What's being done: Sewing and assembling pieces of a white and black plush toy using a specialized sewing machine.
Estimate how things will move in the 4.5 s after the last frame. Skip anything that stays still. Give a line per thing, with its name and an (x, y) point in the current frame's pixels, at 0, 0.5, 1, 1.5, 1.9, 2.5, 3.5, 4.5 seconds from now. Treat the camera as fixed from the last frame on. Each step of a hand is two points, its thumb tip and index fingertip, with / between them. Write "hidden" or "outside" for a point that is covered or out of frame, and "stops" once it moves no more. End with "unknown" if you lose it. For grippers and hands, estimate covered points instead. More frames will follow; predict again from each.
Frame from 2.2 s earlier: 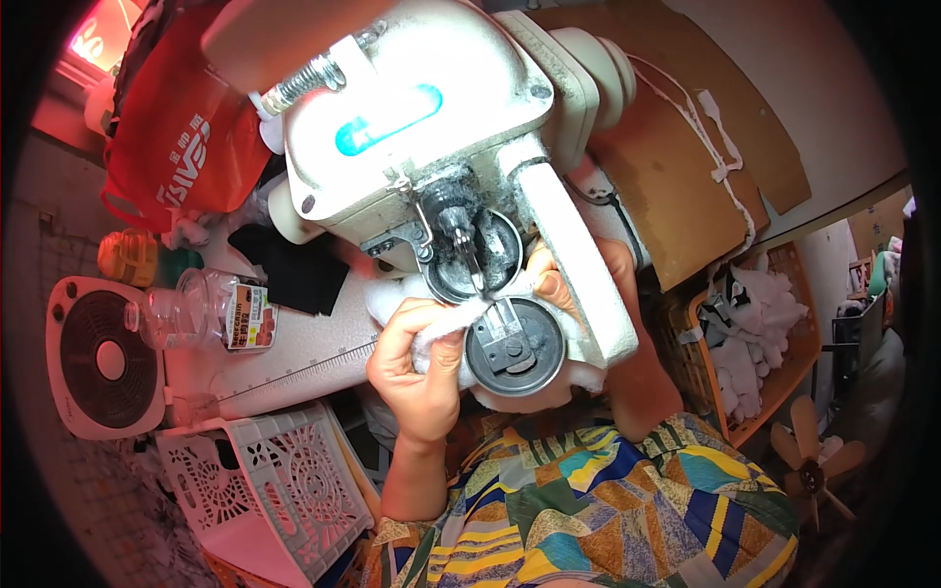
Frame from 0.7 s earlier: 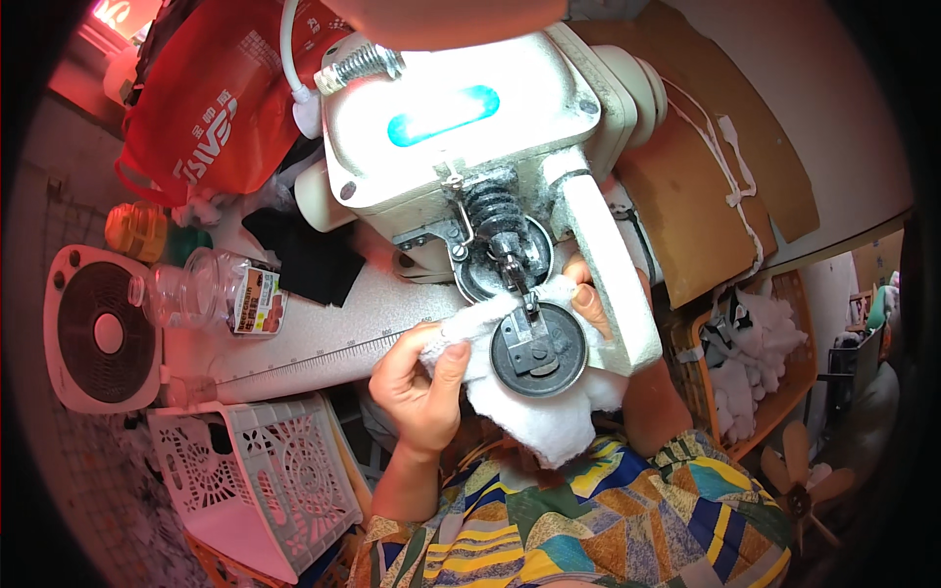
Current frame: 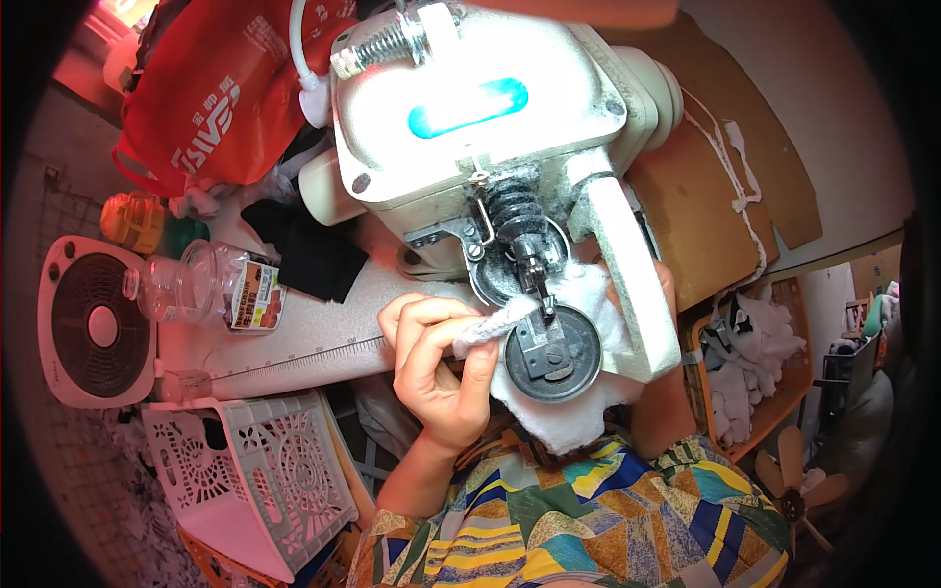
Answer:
white plush piece with black lining: (566, 404) (589, 393) (547, 443) (486, 452) (473, 430) (456, 413) (502, 421) (471, 404)
left hand: (494, 336)/(482, 327) (529, 333)/(502, 320) (516, 399)/(514, 374) (459, 432)/(450, 399) (442, 437)/(420, 402) (489, 450)/(477, 445) (479, 393)/(476, 370) (463, 403)/(452, 408)
right hand: (607, 280)/(598, 272) (599, 266)/(585, 235) (553, 386)/(549, 363) (522, 458)/(515, 393) (507, 460)/(487, 451) (458, 409)/(475, 404) (491, 422)/(469, 301) (474, 409)/(468, 308)

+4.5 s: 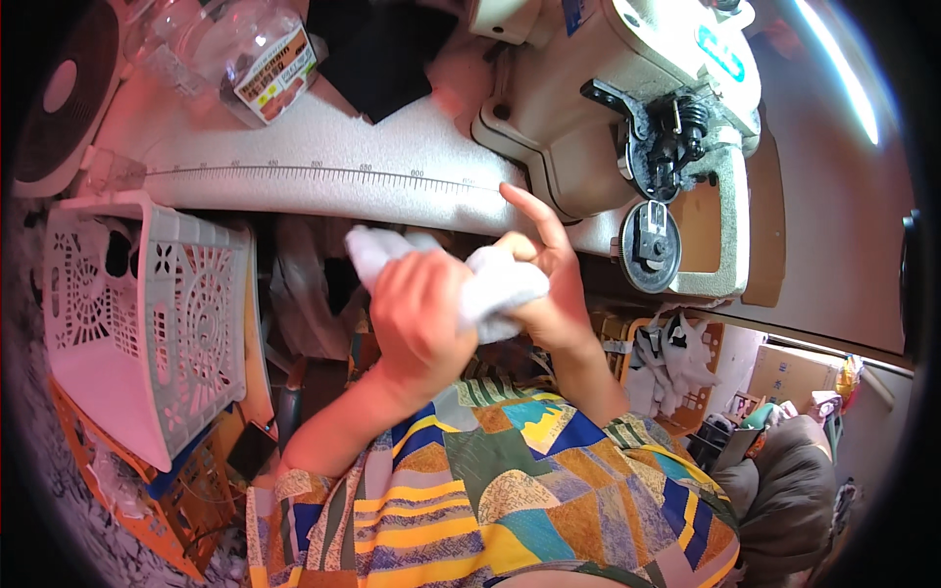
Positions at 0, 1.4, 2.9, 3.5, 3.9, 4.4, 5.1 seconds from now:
white plush piece with black lining: (478, 287) (468, 311) (529, 308) (516, 334) (528, 333) (531, 338) (538, 219)
small fabric label: hidden hidden (602, 360) (550, 326) (538, 321) (537, 315) hidden
left hand: (466, 284)/(461, 283) (431, 112)/(428, 103) (509, 335)/(531, 324) (507, 316)/(489, 295) (510, 308)/(507, 305) (529, 315)/(521, 308) (557, 213)/(548, 205)
right hand: (480, 293)/(506, 190) (502, 335)/(507, 317) (606, 352)/(608, 347) (549, 325)/(559, 311) (542, 330)/(554, 297) (539, 323)/(560, 281) (578, 234)/(593, 210)

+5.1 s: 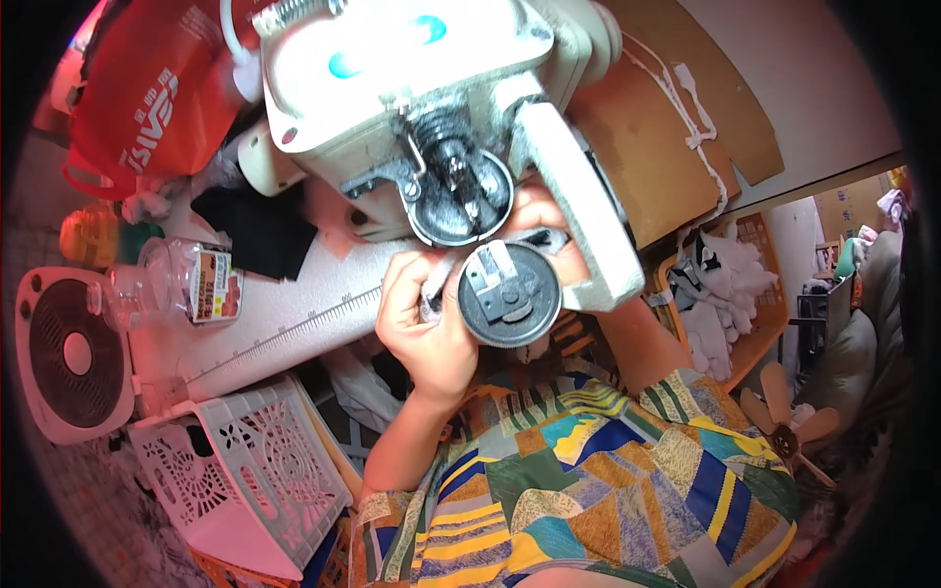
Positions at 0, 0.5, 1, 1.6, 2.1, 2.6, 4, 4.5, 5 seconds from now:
white plush piece with black lining: (448, 282) (435, 288) (436, 276) (523, 319) (702, 312) (657, 135) (483, 345) stops
black fabric cuff: hidden hidden hidden hidden hidden hidden (425, 384) (430, 403) (442, 393)
left hand: (461, 267)/(447, 266) (423, 272)/(413, 275) (438, 277)/(431, 271) (431, 281)/(438, 290) (490, 331)/(494, 337) (326, 288)/(318, 286) (396, 384)/(386, 366) (405, 442)/(372, 412) (383, 408)/(380, 364)
right hand: (497, 269)/(502, 235) (509, 239)/(506, 218) (527, 206)/(526, 203) (489, 295)/(479, 241) (774, 290)/(757, 286) (646, 181)/(652, 178) (463, 408)/(455, 385) (461, 422)/(460, 391) (469, 437)/(481, 420)

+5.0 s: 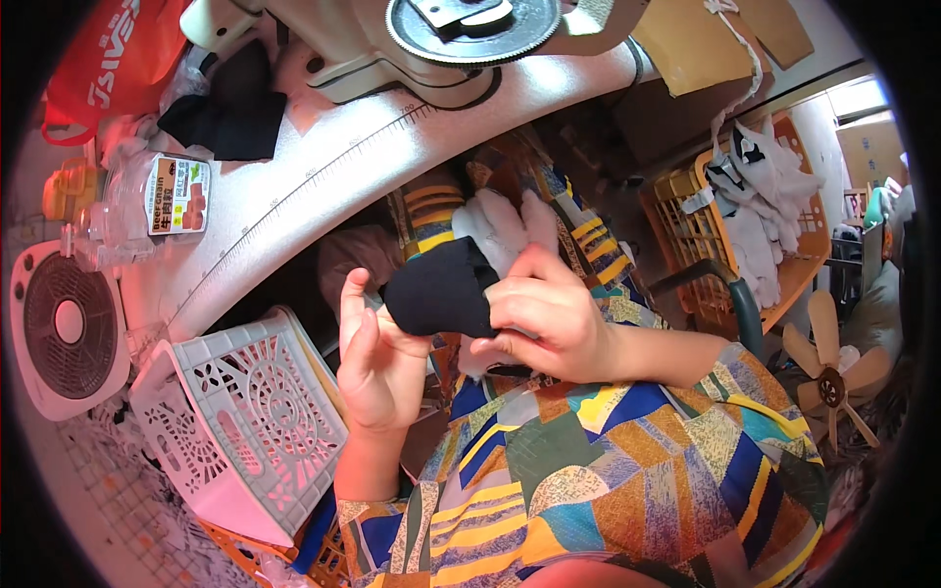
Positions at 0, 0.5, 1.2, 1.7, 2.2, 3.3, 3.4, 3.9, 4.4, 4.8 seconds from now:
black fabric cuff: (441, 290) (454, 311) (474, 316) (474, 320) (456, 301) (455, 312) (476, 304) (461, 316) (477, 303) (472, 299)
left hand: (359, 310)/(362, 260) (408, 291)/(403, 273) (430, 290)/(437, 271) (451, 313)/(428, 300) (412, 292)/(400, 277) (360, 317)/(383, 268) (386, 322)/(393, 273) (410, 304)/(400, 260) (455, 322)/(427, 276) (392, 304)/(412, 242)
right hand: (481, 353)/(496, 325) (480, 359)/(502, 339) (516, 352)/(519, 345) (497, 373)/(516, 339) (488, 354)/(505, 335) (500, 344)/(504, 314) (493, 359)/(499, 311) (494, 352)/(523, 347) (490, 366)/(497, 315) (509, 326)/(502, 319)

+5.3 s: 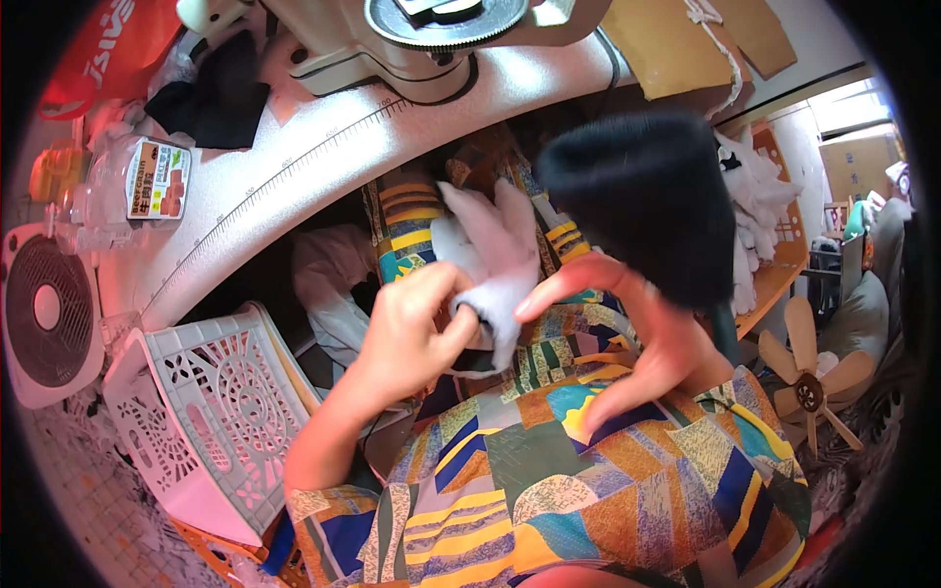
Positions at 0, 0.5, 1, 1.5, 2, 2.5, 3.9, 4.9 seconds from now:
white plush piece with black lining: (490, 272) (509, 319) (528, 287) (536, 269) (493, 280) (497, 258) (454, 134) (452, 117)
black fabric cuff: (647, 198) (497, 174) (508, 208) (482, 218) (472, 196) (466, 188) (383, 28) (368, 35)
left hand: (463, 309)/(461, 300) (434, 323)/(479, 246) (421, 290)/(437, 275) (478, 377)/(457, 352) (486, 300)/(446, 282) (456, 275)/(436, 269) (376, 63)/(361, 39) (366, 88)/(326, 72)
right hand: (581, 430)/(530, 297) (539, 279)/(455, 235) (591, 331)/(533, 232) (553, 280)/(517, 224) (544, 275)/(557, 242) (538, 230)/(525, 192) (659, 47)/(664, 26) (879, 309)/(830, 266)

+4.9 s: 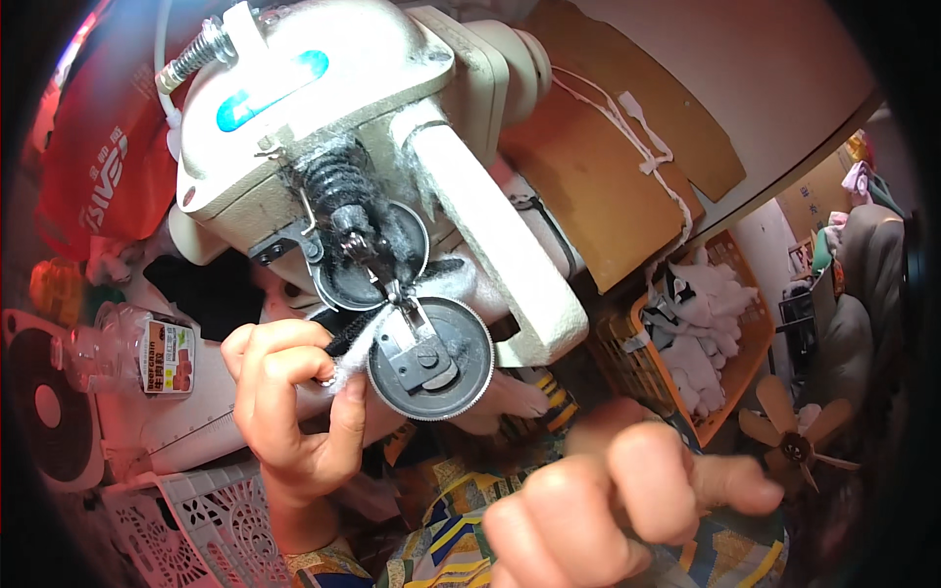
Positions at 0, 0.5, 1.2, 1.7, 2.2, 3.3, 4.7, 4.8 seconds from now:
white plush piece with black lining: (426, 404) (397, 412) (368, 400) (418, 417) (396, 402) (385, 396) (400, 393) (406, 406)
black fabric cuff: (350, 326) (359, 330) (339, 326) (368, 336) (331, 333) (352, 336) (358, 332) (365, 332)
left hand: (357, 375)/(326, 373) (373, 397)/(335, 379) (325, 358)/(312, 370) (392, 467)/(356, 418) (324, 375)/(306, 377) (340, 408)/(322, 396) (339, 370)/(320, 371) (353, 364)/(334, 364)
right hand: (738, 512)/(654, 536) (734, 407)/(638, 517) (586, 471)/(515, 462) (450, 402)/(479, 336) (450, 416)/(467, 349) (434, 435)/(434, 347) (428, 432)/(440, 333) (428, 417)/(434, 329)

